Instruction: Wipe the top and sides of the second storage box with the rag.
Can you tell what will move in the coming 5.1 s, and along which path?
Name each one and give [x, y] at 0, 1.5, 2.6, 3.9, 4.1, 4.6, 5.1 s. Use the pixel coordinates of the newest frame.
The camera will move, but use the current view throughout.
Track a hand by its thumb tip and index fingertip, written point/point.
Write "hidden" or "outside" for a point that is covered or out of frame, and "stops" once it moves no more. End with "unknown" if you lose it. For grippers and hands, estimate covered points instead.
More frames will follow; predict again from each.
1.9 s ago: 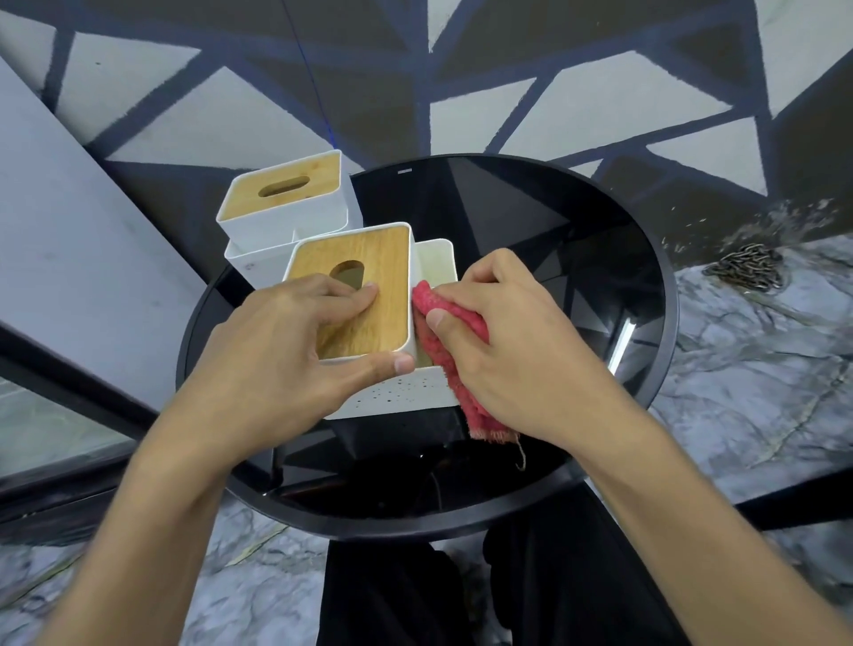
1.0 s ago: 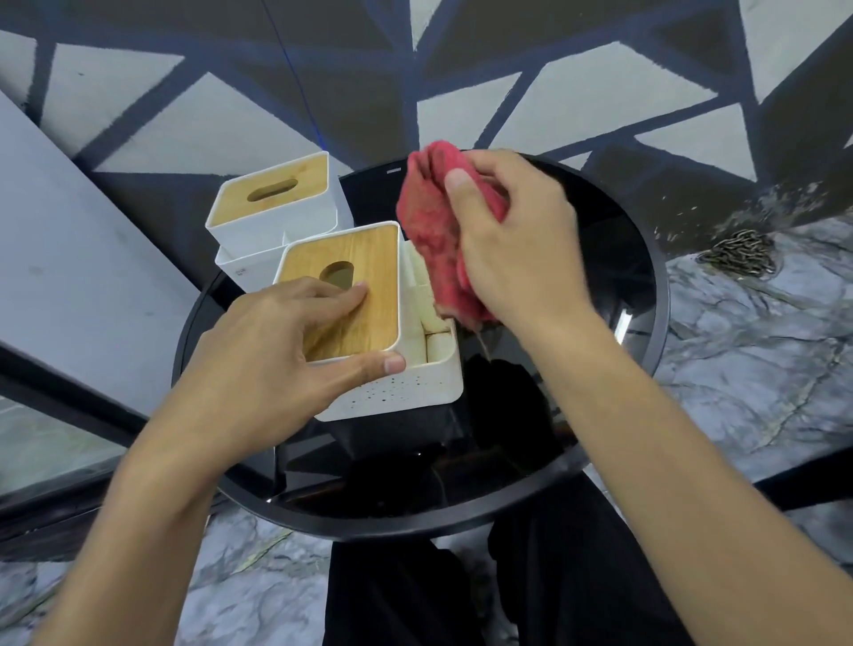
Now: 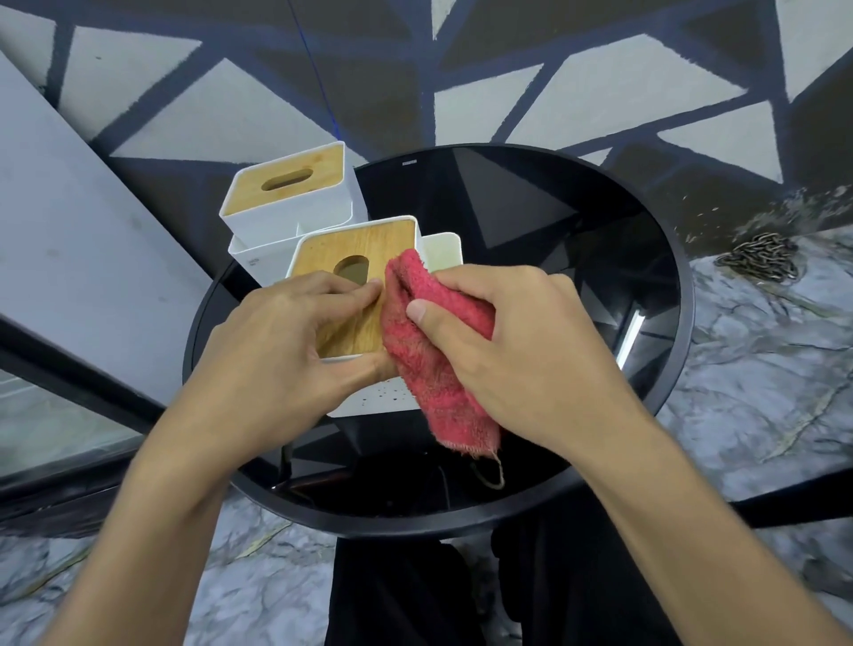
red rag: [437, 353] [486, 262] [441, 293] [483, 385] [529, 357] [532, 369] [543, 348]
left hand: [415, 351]/[391, 291] [394, 362]/[387, 282] [397, 360]/[384, 288] [397, 360]/[387, 293] [397, 368]/[387, 288] [344, 370]/[358, 317] [430, 329]/[376, 311]
right hand: [418, 300]/[427, 340] [465, 253]/[466, 226] [439, 279]/[437, 288] [470, 383]/[442, 327] [524, 350]/[502, 299] [524, 349]/[507, 306] [536, 331]/[529, 291]

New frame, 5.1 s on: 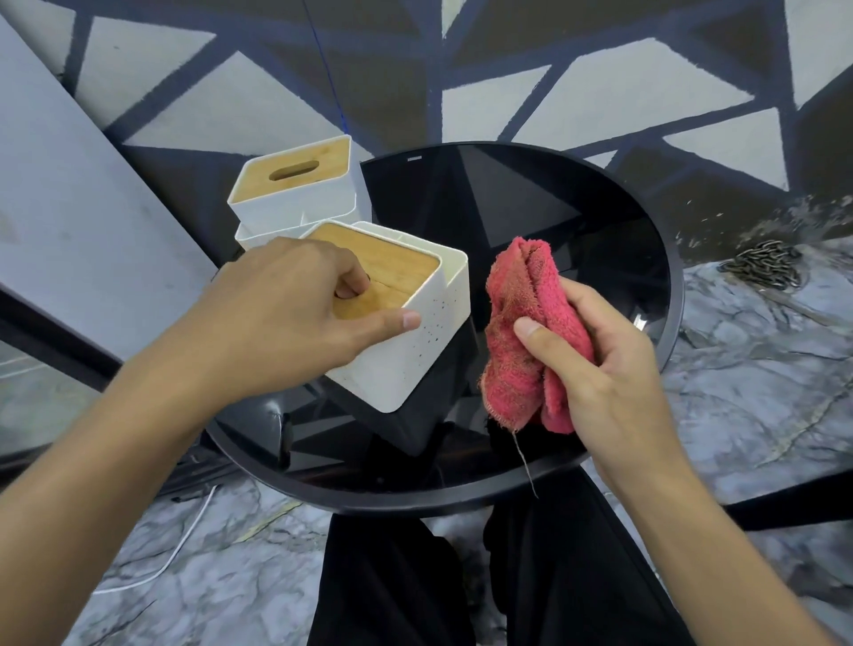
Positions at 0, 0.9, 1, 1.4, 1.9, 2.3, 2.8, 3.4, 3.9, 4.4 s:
red rag: [530, 336] [431, 341] [424, 336] [439, 299] [453, 306] [414, 374] [439, 293] [450, 319] [407, 370] [446, 263]
left hand: [421, 311]/[373, 296] [392, 347]/[390, 288] [389, 344]/[395, 287] [390, 344]/[392, 285] [389, 347]/[391, 287] [390, 345]/[395, 283] [388, 344]/[390, 286] stops
right hand: [524, 319]/[519, 281] [438, 338]/[449, 276] [433, 333]/[439, 274] [454, 288]/[457, 238] [472, 284]/[471, 245] [429, 358]/[442, 306] [455, 278]/[464, 229] [467, 299]/[465, 258] [428, 354]/[442, 298] [462, 252]/[467, 207]

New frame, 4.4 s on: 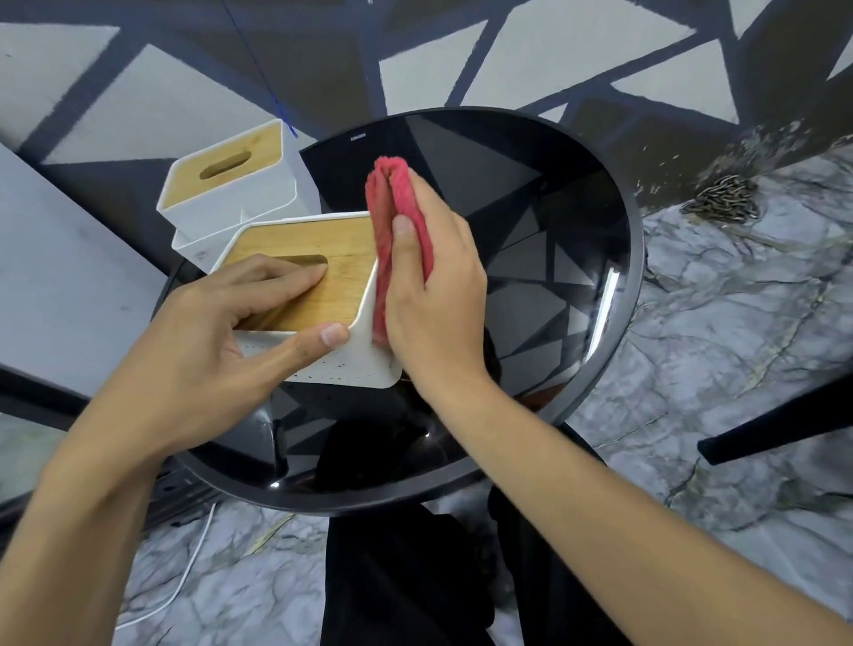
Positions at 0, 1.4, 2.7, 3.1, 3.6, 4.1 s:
white storage box with wooden lid: [317, 294] [311, 298] [310, 285] [314, 288] [325, 279] [320, 280]
red rag: [395, 240] [425, 330] [447, 312] [444, 311] [388, 348] [401, 251]
left hand: [338, 330]/[334, 270] [313, 330]/[329, 267] [255, 418]/[329, 250] [280, 374]/[333, 259] [336, 359]/[343, 257] [334, 351]/[343, 257]
right hand: [408, 225]/[407, 176] [442, 301]/[429, 245] [462, 278]/[450, 234] [457, 277]/[446, 234] [403, 319]/[398, 268] [414, 238]/[414, 185]

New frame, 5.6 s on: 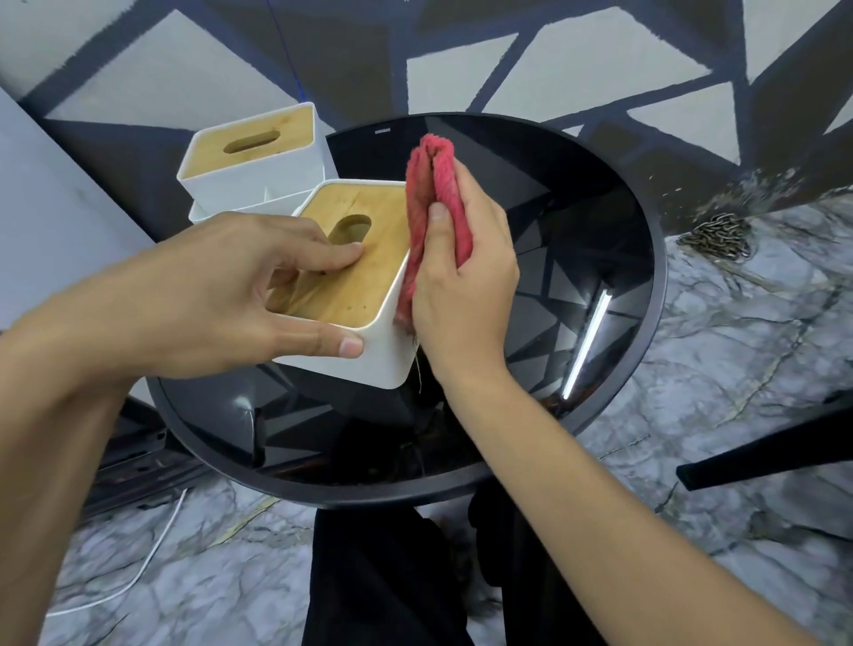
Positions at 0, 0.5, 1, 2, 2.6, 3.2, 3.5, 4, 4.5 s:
white storage box with wooden lid: [350, 276] [348, 280] [355, 280] [349, 278] [355, 282] [354, 281] [349, 275] [351, 278] [333, 291]
red rag: [432, 220] [437, 276] [385, 383] [391, 336] [438, 271] [386, 372] [375, 362] [458, 330] [465, 333]
left hand: [369, 337]/[377, 250] [367, 335]/[375, 253] [371, 337]/[377, 253] [371, 334]/[384, 255] [367, 333]/[381, 247] [371, 337]/[380, 251] [371, 333]/[375, 246] [351, 327]/[350, 252] [410, 290]/[346, 265]
right hand: [447, 217]/[450, 165] [452, 264]/[442, 218] [414, 356]/[423, 296] [407, 330]/[414, 264] [452, 254]/[429, 229] [412, 353]/[416, 295] [394, 356]/[414, 289] [470, 313]/[474, 253] [475, 309]/[481, 253]

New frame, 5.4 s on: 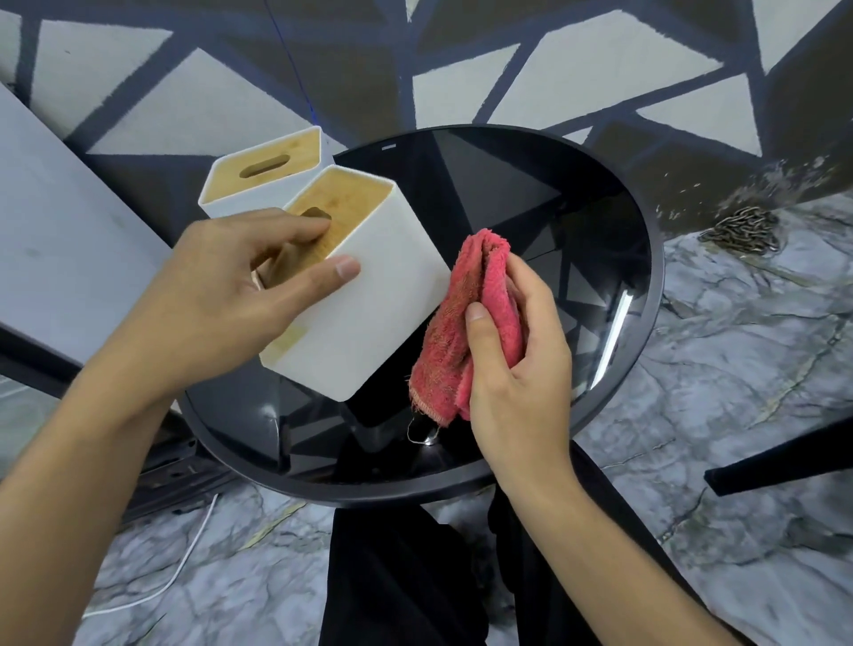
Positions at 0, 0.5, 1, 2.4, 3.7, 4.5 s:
white storage box with wooden lid: [349, 282] [356, 236] [352, 223] [360, 219] [364, 228] [342, 220]
red rag: [467, 326] [448, 296] [432, 273] [386, 361] [450, 264] [388, 349]
left hand: [350, 259]/[341, 230] [306, 211]/[324, 183] [288, 185]/[319, 168] [277, 165]/[312, 143] [302, 186]/[340, 168] [256, 175]/[285, 157]
right hand: [479, 307]/[496, 248] [462, 272]/[492, 211] [454, 246]/[476, 190] [396, 286]/[371, 255] [467, 229]/[482, 170] [394, 259]/[372, 244]

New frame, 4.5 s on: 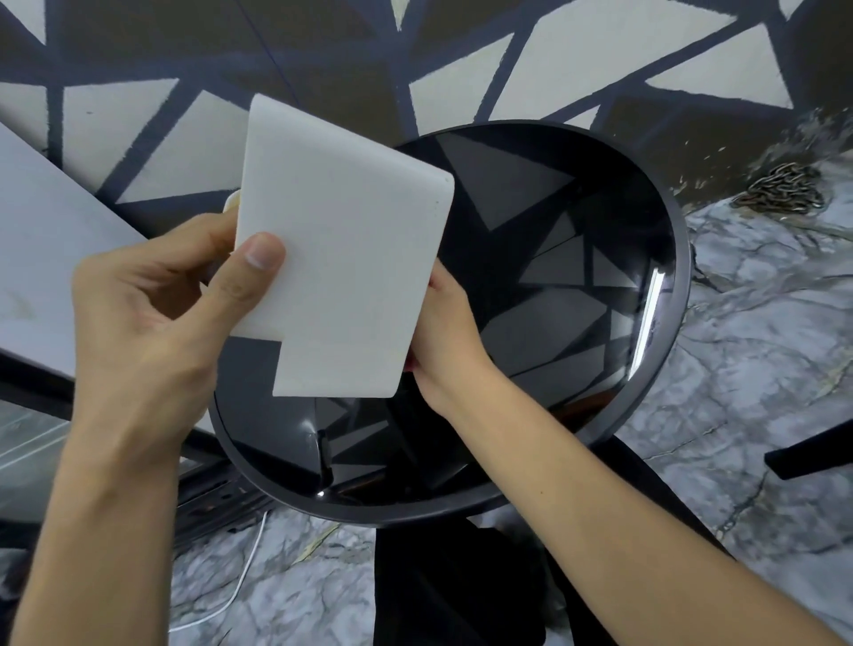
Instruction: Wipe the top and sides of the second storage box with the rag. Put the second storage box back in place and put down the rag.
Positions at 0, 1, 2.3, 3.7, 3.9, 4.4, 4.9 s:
white storage box with wooden lid: [341, 253] [357, 294] [371, 334] [346, 348] [345, 349] [366, 355] [389, 332]
red rag: [409, 364] [498, 339] [524, 302] [433, 339] [433, 339] [433, 339] hidden
left hand: [251, 223]/[279, 198] [327, 271]/[317, 242] [432, 315]/[381, 312] [310, 352]/[307, 290] [304, 354]/[302, 293] [338, 372]/[302, 315] [365, 373]/[312, 308]
right hand: [405, 275]/[382, 262] [479, 284]/[460, 283] [513, 274]/[499, 259] [317, 395]/[383, 293] [340, 386]/[384, 298] [426, 354]/[425, 276] [464, 336]/[453, 253]

